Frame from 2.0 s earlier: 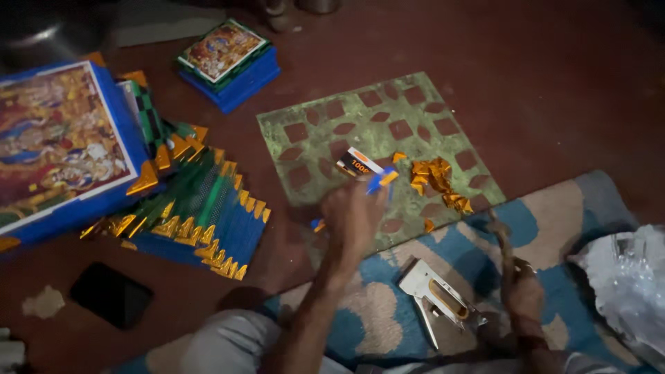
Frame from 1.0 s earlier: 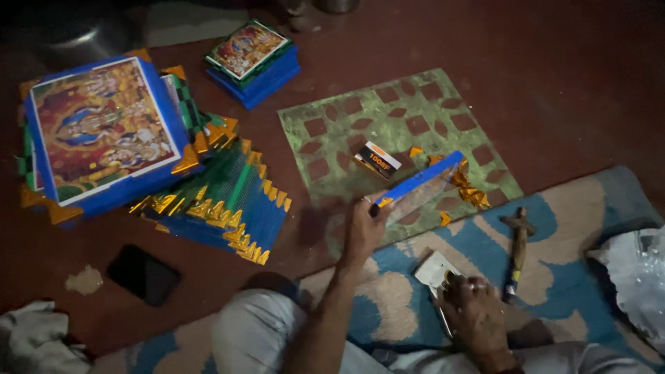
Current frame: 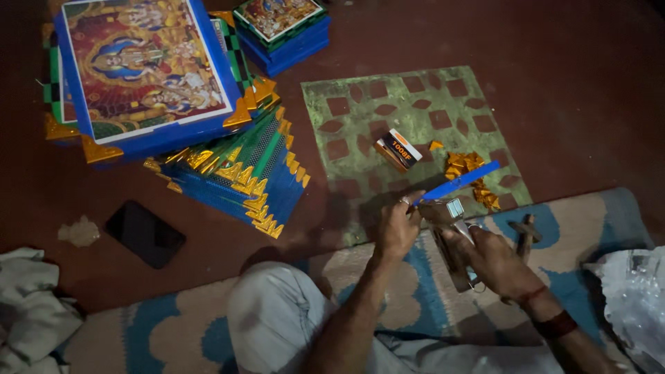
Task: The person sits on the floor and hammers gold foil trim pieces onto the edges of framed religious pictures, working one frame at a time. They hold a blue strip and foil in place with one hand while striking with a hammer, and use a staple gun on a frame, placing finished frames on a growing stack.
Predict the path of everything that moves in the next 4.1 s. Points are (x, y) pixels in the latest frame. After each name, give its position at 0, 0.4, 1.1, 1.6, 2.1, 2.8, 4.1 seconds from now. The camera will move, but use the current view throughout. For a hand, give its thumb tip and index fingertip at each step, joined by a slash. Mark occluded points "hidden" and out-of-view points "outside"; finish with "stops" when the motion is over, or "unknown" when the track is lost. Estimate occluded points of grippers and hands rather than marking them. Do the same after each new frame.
small blue-framed religious picture: (454, 185) (457, 184) (448, 185) (444, 187) (442, 190) (444, 190) (380, 201)
wooden-handled hammer: (525, 244) (525, 244) (525, 244) (522, 251) (462, 218) (453, 216) (543, 247)
silver staple gun: (455, 241) (454, 238) (447, 273) (445, 282) stops
gold foil corner piece: (455, 216) (455, 216) (455, 216) (455, 216) hidden hidden (435, 198)
left hand: (417, 210)/(421, 190) (418, 209)/(422, 190) (422, 204)/(415, 190) (417, 206)/(408, 192) (412, 208)/(406, 194) (414, 211)/(406, 196) (379, 209)/(394, 190)
right hand: (456, 236)/(472, 250) (450, 233)/(442, 215) (444, 268)/(457, 266) (498, 252)/(516, 258) (470, 252)/(456, 249) (458, 244)/(447, 260) (436, 206)/(442, 199)

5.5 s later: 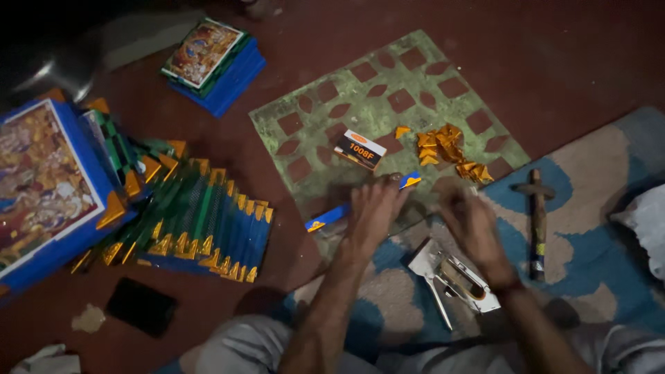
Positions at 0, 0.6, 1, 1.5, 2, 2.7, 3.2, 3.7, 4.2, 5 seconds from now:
small blue-framed religious picture: (362, 205) (378, 201) (386, 196) (388, 199) (390, 201) (373, 206) (366, 207) (370, 208) (368, 205) (395, 167)
wooden-handled hammer: (537, 221) (537, 221) (537, 221) (537, 221) (537, 221) (537, 221) (534, 218) (439, 200) (448, 193) (529, 217)
silver staple gun: (452, 278) (462, 259) (461, 210) (455, 209) (459, 189) (448, 268) (443, 272) (443, 272) (443, 272) (442, 265)
gold foil corner piece: (412, 182) (425, 174) hidden hidden hidden (417, 173) (410, 176) (412, 176) (411, 175) (367, 174)
left hand: (406, 191)/(399, 178) (425, 182)/(415, 173) (428, 183)/(421, 177) (421, 177)/(418, 179) (420, 180)/(417, 173) (415, 183)/(406, 180) (408, 182)/(396, 184) (411, 186)/(399, 188) (410, 186)/(398, 188) (373, 178)/(368, 161)
right hand: (435, 215)/(442, 203) (463, 268)/(467, 272) (471, 204)/(493, 230) (456, 190)/(481, 216) (460, 191)/(491, 195) (441, 272)/(460, 259) (521, 211)/(528, 219) (457, 219)/(455, 205) (468, 210)/(462, 208) (431, 273)/(449, 249)

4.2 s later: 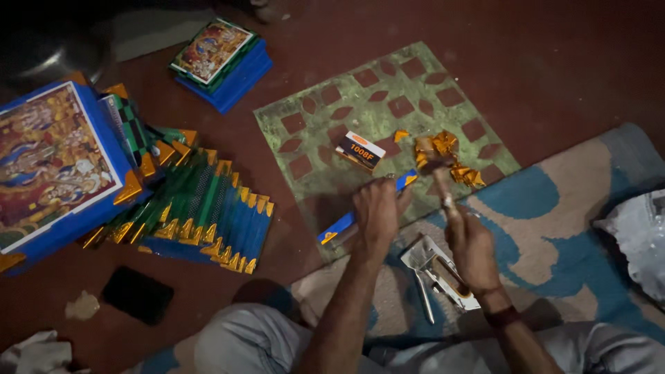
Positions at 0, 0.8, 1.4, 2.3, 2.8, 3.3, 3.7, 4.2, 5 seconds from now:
small blue-framed religious picture: (367, 208) (395, 170) (413, 162) (432, 154) (431, 157) (419, 163) (418, 165) (417, 165) (425, 163)
wooden-handled hammer: (446, 194) (521, 221) (521, 221) (521, 221) (521, 221) (521, 221) (521, 221) (522, 215) (415, 199)
silver staple gun: (439, 273) (437, 268) (462, 242) (428, 208) (436, 230) (448, 263) (446, 270) stops
gold foil corner piece: (409, 180) (369, 175) (395, 176) (407, 176) (413, 176) (399, 181) (391, 185) (392, 181) (401, 187)
left hand: (408, 191)/(396, 192) (374, 180)/(370, 163) (398, 180)/(389, 171) (414, 185)/(407, 181) (417, 180)/(407, 168) (402, 184)/(393, 169) (394, 189)/(388, 177) (396, 186)/(389, 172) (410, 185)/(403, 188)
right hand: (463, 216)/(457, 214) (426, 276)/(443, 254) (472, 248)/(471, 239) (441, 207)/(448, 191) (456, 218)/(462, 210) (440, 271)/(457, 268) (465, 241)/(479, 240) (519, 215)/(514, 218) (439, 212)/(444, 204)

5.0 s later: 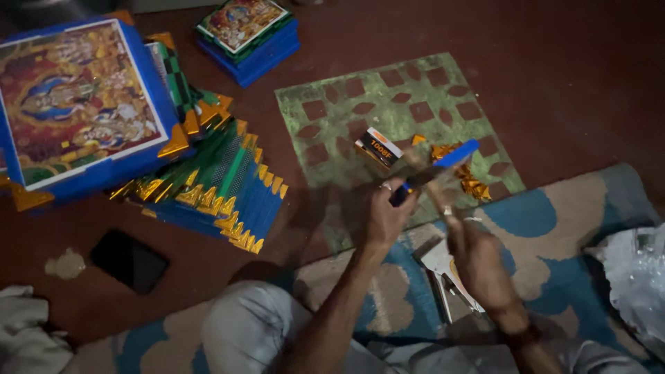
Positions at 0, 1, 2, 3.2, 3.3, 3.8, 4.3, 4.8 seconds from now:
small blue-framed religious picture: (436, 171) (377, 194) (389, 190) (385, 193) (383, 193) (381, 190) (388, 191) (379, 192)
wooden-handled hammer: (442, 203) (537, 252) stops
gold foil corner piece: (408, 191) hidden hidden hidden hidden hidden hidden (340, 197)
left hand: (418, 191)/(409, 192) (363, 198)/(358, 173) (379, 195)/(375, 177) (374, 196)/(371, 179) (373, 196)/(370, 178) (372, 195)/(374, 178) (387, 198)/(381, 184) (411, 196)/(407, 175)
right hand: (453, 220)/(455, 213) (463, 210)/(465, 204) (461, 192)/(466, 194) (422, 217)/(431, 210) (421, 215)/(430, 212) (423, 192)/(426, 181) (410, 191)/(407, 172) (423, 214)/(433, 188)

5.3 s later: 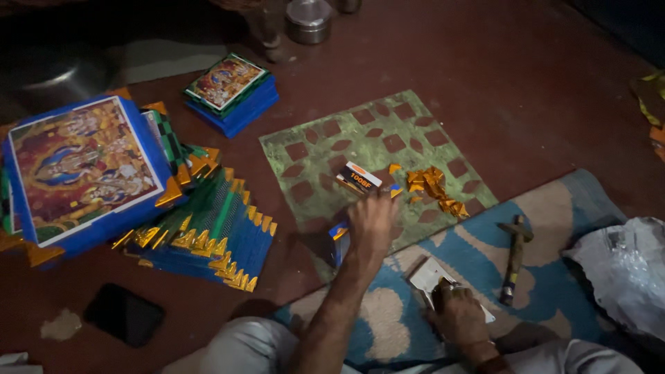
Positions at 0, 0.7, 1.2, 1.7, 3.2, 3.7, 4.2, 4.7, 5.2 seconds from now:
small blue-framed religious picture: (364, 218) (380, 222) (381, 221) (378, 222) (373, 230) (370, 230) (367, 228) (382, 190) (390, 195)
wooden-handled hammer: (514, 258) (514, 258) (514, 258) (514, 258) (448, 215) (426, 213) (488, 229) (509, 250) (509, 250)
silver staple gun: (443, 290) (457, 229) (446, 219) (450, 225) (453, 297) (453, 297) (453, 297) (453, 297) (443, 284)
gold foil corner piece: (339, 233) (360, 237) (361, 237) (358, 237) (348, 247) (350, 248) (341, 244) hidden hidden
gold foil corner piece: (396, 192) hidden hidden hidden (405, 202) (403, 202) (400, 202) (359, 194) (367, 216)
left hand: (399, 202)/(388, 195) (412, 208)/(406, 196) (403, 205)/(403, 192) (412, 204)/(403, 189) (406, 212)/(396, 209) (406, 214)/(395, 208) (403, 207)/(388, 207) (360, 202)/(350, 188) (370, 217)/(364, 204)
right hand: (434, 309)/(449, 282) (466, 224)/(483, 246) (435, 205)/(459, 232) (447, 221)/(463, 231) (464, 242)/(459, 237) (444, 232)/(445, 233) (495, 245)/(492, 246) (470, 277)/(475, 268) (439, 295)/(444, 293)

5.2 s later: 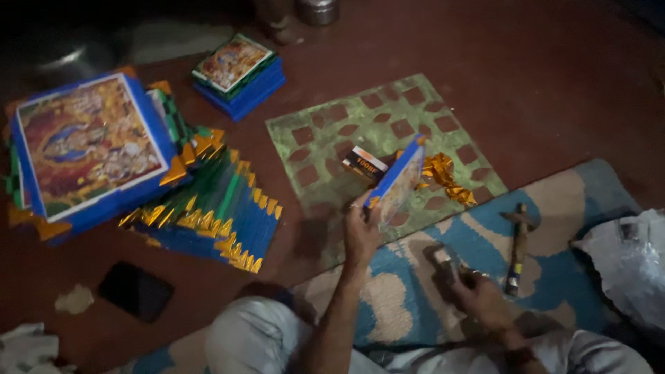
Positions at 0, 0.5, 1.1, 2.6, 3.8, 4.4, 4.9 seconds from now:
small blue-framed religious picture: (398, 182) (431, 188) (434, 186) (411, 192) (418, 191) (412, 190) (383, 202)
wooden-handled hammer: (519, 247) (519, 247) (519, 247) (515, 226) (417, 219) (467, 215) (500, 241)
silver staple gun: (449, 272) (438, 239) (433, 231) (428, 286) stops
gold foil corner piece: (374, 203) hidden hidden (380, 213) (389, 214) (383, 212) (339, 209)
left hand: (377, 204)/(371, 191) (405, 221)/(402, 203) (406, 223)/(403, 201) (386, 215)/(378, 200) (392, 220)/(386, 206) (389, 215)/(380, 201) (342, 205)/(341, 197)
right hand: (444, 283)/(450, 282) (458, 248)/(468, 254) (429, 231)/(453, 229) (507, 239)/(494, 246) (429, 239)/(427, 237) (474, 232)/(462, 234) (493, 239)/(508, 230)

